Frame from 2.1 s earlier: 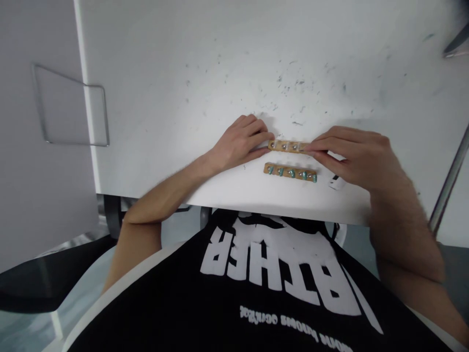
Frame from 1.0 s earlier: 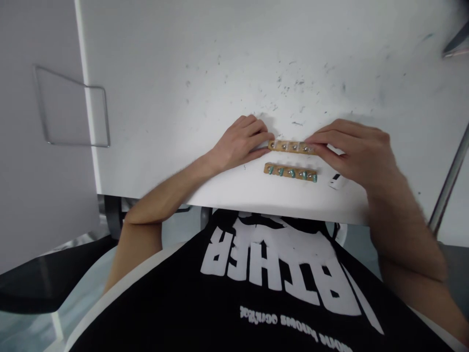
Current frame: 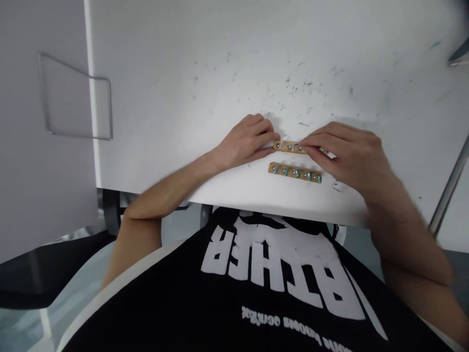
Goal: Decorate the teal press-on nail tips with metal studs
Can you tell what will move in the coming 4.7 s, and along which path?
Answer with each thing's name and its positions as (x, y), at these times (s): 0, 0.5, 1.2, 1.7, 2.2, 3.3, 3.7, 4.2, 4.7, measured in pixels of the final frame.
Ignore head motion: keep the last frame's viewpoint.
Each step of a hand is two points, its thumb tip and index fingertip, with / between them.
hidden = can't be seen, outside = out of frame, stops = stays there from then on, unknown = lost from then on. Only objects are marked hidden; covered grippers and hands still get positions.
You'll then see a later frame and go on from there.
small thin metal tool: (299, 148) (296, 149) (298, 151) (296, 151) (294, 150) (283, 145) (280, 148) (282, 149) (285, 141)
right hand: (308, 149)/(303, 146) (309, 150)/(302, 149) (308, 154)/(303, 152) (310, 148)/(304, 145) (304, 155)/(301, 152) (293, 147)/(291, 145) (288, 151)/(289, 149) (292, 151)/(291, 151) (294, 144)/(293, 144)

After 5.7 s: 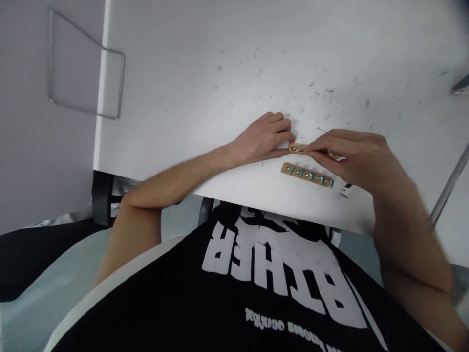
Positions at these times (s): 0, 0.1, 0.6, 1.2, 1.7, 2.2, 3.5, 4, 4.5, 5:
wooden stand with teal nail tips: (307, 175) (307, 175) (307, 175) (307, 175) (307, 175) (307, 175) (307, 175) (307, 175) (307, 175) (271, 173)
small thin metal tool: (301, 150) (302, 149) (301, 150) (316, 143) (316, 146) (315, 149) (325, 151) (328, 149) stops
left hand: (294, 154)/(291, 143) (294, 153)/(292, 143) (294, 153)/(290, 143) (292, 152)/(290, 142) (291, 152)/(289, 142) (290, 153)/(288, 142) (289, 152)/(289, 141) (289, 153)/(289, 141) (275, 165)/(279, 150) (249, 170)/(251, 160)
right hand: (315, 152)/(308, 152) (312, 151)/(308, 150) (312, 151)/(308, 151) (328, 148)/(323, 146) (326, 149)/(321, 149) (326, 152)/(320, 152) (336, 154)/(331, 152) (335, 153)/(330, 151) (341, 153)/(333, 153) (343, 153)/(336, 152)

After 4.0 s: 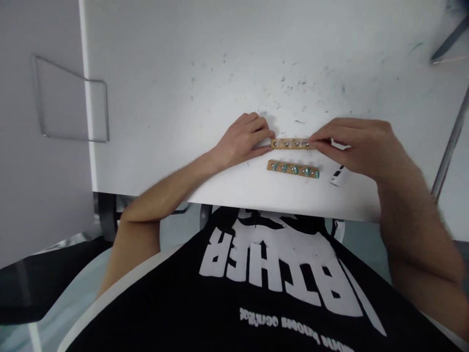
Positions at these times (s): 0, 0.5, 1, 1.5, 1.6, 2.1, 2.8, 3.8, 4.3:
wooden stand with teal nail tips: (293, 169) (293, 169) (257, 172) (163, 117) stops
small thin metal tool: (308, 142) (309, 144) (311, 143) (310, 138) (308, 137) (318, 143) (322, 143) (340, 123) (370, 104)
left hand: (273, 150)/(272, 138) (261, 164)/(263, 149) (236, 172)/(238, 163) (157, 138)/(143, 128) (158, 140)/(140, 126) (237, 159)/(233, 130) (274, 143)/(287, 110) (267, 144)/(286, 111) (266, 143)/(283, 113)
right hand: (314, 144)/(311, 143) (320, 145)/(314, 145) (322, 144)/(317, 144) (319, 141)/(314, 140) (318, 141)/(313, 140) (329, 144)/(325, 143) (331, 143)/(324, 144) (351, 124)/(345, 122) (374, 110)/(376, 105)

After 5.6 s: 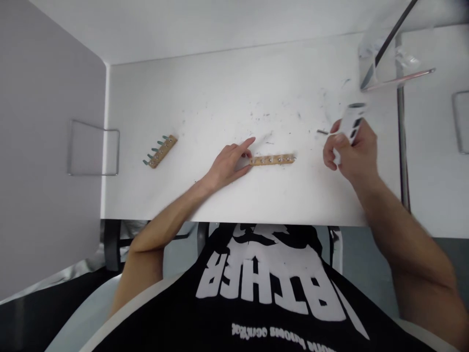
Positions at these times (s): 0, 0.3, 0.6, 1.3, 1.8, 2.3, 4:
white handheld UV nail lamp: (348, 129) (330, 130) (326, 135) (320, 146) (342, 160) (331, 147) hidden
right hand: (339, 133)/(330, 133) (330, 133)/(317, 137) (328, 133)/(302, 137) (317, 159)/(316, 146) (334, 163)/(344, 147) (315, 140)/(337, 109) unknown

